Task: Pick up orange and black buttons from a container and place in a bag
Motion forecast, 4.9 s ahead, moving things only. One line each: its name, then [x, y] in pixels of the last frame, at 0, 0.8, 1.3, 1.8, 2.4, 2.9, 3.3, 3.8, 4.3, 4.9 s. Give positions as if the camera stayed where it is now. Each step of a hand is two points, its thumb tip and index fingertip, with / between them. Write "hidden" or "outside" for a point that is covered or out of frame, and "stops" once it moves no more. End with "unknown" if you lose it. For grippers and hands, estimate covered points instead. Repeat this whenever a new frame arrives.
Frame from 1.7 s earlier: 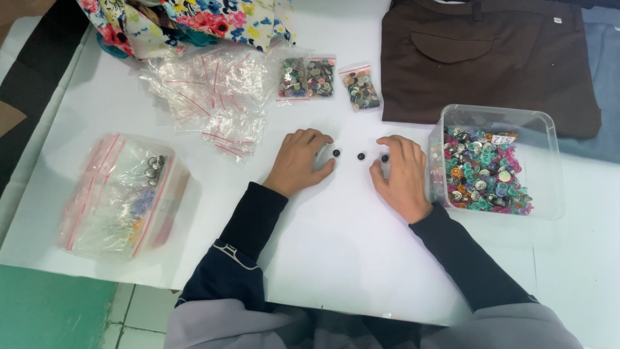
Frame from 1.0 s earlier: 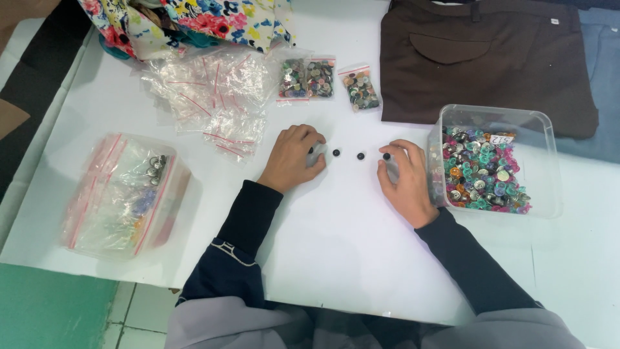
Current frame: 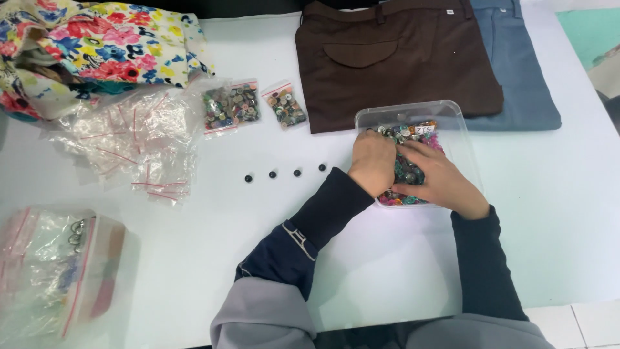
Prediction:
black button: hidden hidden hidden hidden hidden hidden hidden hidden [407, 142] [335, 167]
left hand: [378, 167]/[384, 155] [392, 147]/[394, 135] [387, 181]/[392, 176] [395, 155]/[389, 141] [386, 157]/[387, 155] [392, 151]/[388, 157] [389, 152]/[389, 152] [397, 156]/[395, 151] [409, 148]/[413, 137] [340, 168]/[339, 161]
right hand: [387, 189]/[391, 147] [417, 156]/[411, 148] [427, 158]/[423, 143] [405, 169]/[395, 165] [397, 186]/[397, 171] [413, 175]/[407, 164] [428, 151]/[417, 138] [410, 177]/[405, 165] [413, 178]/[411, 170] [418, 151]/[408, 146]

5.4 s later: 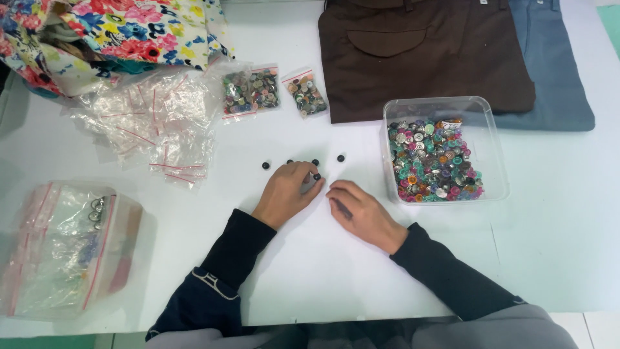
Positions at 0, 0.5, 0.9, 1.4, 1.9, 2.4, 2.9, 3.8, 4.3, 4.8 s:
left hand: [319, 181]/[315, 173] [323, 181]/[315, 160] [321, 181]/[324, 158] [321, 177]/[322, 161] [346, 197]/[348, 179] [406, 174]/[426, 135] [411, 153]/[419, 146] [418, 140]/[421, 133] [422, 143]/[415, 141] [423, 146]/[416, 144]
right hand: [329, 201]/[326, 195] [342, 171]/[338, 162] [339, 173]/[330, 162] [341, 172]/[333, 160] [346, 223]/[341, 221] [427, 177]/[433, 140] [430, 169]/[430, 152] [459, 141]/[443, 124] [461, 149]/[448, 121] [458, 145]/[448, 122]

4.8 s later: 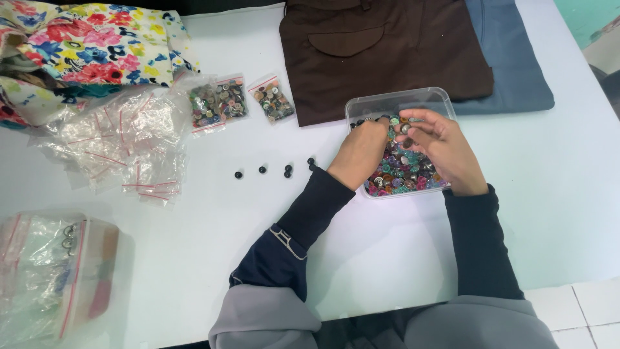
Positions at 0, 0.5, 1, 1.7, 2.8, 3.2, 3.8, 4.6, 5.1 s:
left hand: [384, 139]/[378, 137] [380, 137]/[376, 141] [382, 134]/[383, 136] [388, 130]/[392, 114] [367, 136]/[372, 130] [368, 139]/[372, 145] [382, 135]/[396, 110] [374, 130]/[377, 129] [317, 138]/[321, 131]
right hand: [412, 135]/[400, 113] [419, 125]/[406, 114] [391, 147]/[389, 139] [390, 149]/[388, 143] [403, 135]/[395, 134] [406, 135]/[396, 132] [417, 125]/[403, 124] [413, 126]/[400, 124] [395, 139]/[404, 126]

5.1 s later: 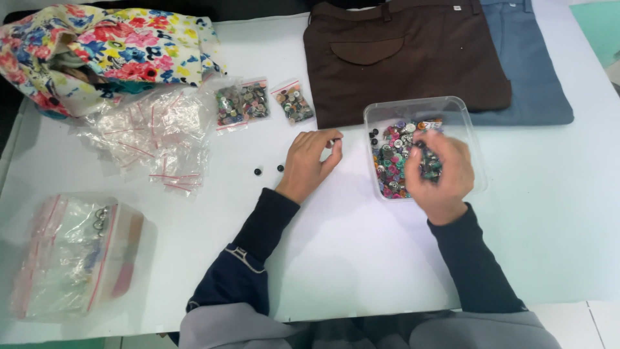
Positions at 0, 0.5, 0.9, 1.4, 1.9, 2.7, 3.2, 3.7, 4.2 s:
black button: [332, 142] [247, 169] [254, 175] [251, 180] [257, 179] [261, 179] [263, 178] stops
black button: [419, 144] [297, 208] [284, 181] [282, 177] [287, 174] stops
left hand: [337, 142]/[341, 135] [256, 171]/[253, 166] [256, 179]/[256, 176] [256, 184]/[256, 166] [259, 181]/[262, 168] [263, 183]/[263, 166] [255, 173]/[245, 154] [404, 181]/[404, 161] [402, 181]/[396, 146]
right hand: [414, 146]/[424, 133] [294, 209]/[290, 203] [278, 184]/[277, 176] [277, 181]/[270, 170] [280, 179]/[276, 169] [280, 180]/[275, 169] [294, 196]/[284, 189] [419, 158]/[434, 121] [404, 191]/[409, 142]

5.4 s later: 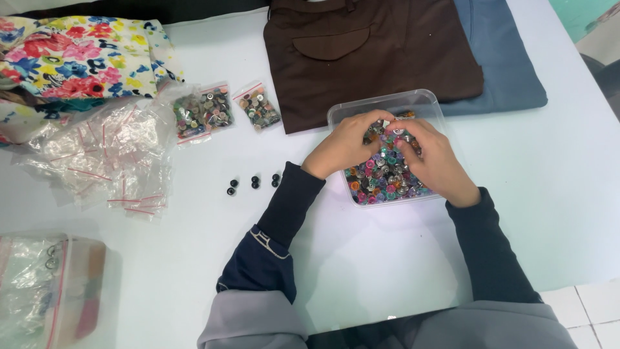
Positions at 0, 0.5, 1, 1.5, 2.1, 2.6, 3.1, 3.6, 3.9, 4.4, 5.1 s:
black button: hidden hidden hidden hidden hidden hidden hidden hidden hidden [317, 167] [195, 195]
left hand: [381, 143]/[395, 116] [381, 161]/[382, 146] [364, 156]/[368, 149] [367, 157]/[369, 148] [379, 135]/[382, 132] [379, 175]/[387, 161] [376, 156]/[384, 147] [374, 162]/[373, 159] [383, 168]/[376, 162] [326, 168]/[326, 157] [198, 198]/[197, 190]
right hand: [400, 142]/[388, 124] [401, 153]/[394, 149] [396, 164]/[391, 151] [396, 155]/[396, 148] [399, 135]/[403, 151] [405, 145]/[395, 142] [406, 146]/[402, 141] [399, 156]/[399, 149] [398, 156]/[397, 151] [365, 197]/[364, 188] [213, 200]/[208, 193]

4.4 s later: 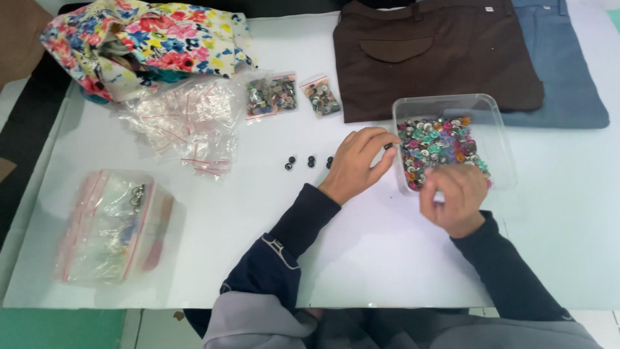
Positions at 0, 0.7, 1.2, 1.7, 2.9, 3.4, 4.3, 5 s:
black button: [387, 146] [264, 163] [262, 164] hidden hidden hidden hidden hidden
black button: hidden [277, 167] [266, 160] hidden hidden [242, 166] hidden hidden
small clear zip bag: hidden hidden hidden [209, 147] [219, 158] [239, 153] [265, 171] [257, 164]
left hand: [396, 148]/[399, 137] [266, 166]/[266, 159] [263, 168]/[260, 158] [228, 161]/[224, 147] [237, 152]/[213, 130] [232, 153]/[230, 146] [271, 174]/[259, 142] [264, 179]/[265, 151]
right hand: [426, 182]/[427, 173] [281, 169]/[278, 162] [267, 159]/[265, 155] [253, 158]/[247, 151] [242, 149]/[244, 147] [250, 161]/[250, 159] [273, 155]/[273, 162] [270, 177]/[265, 171]

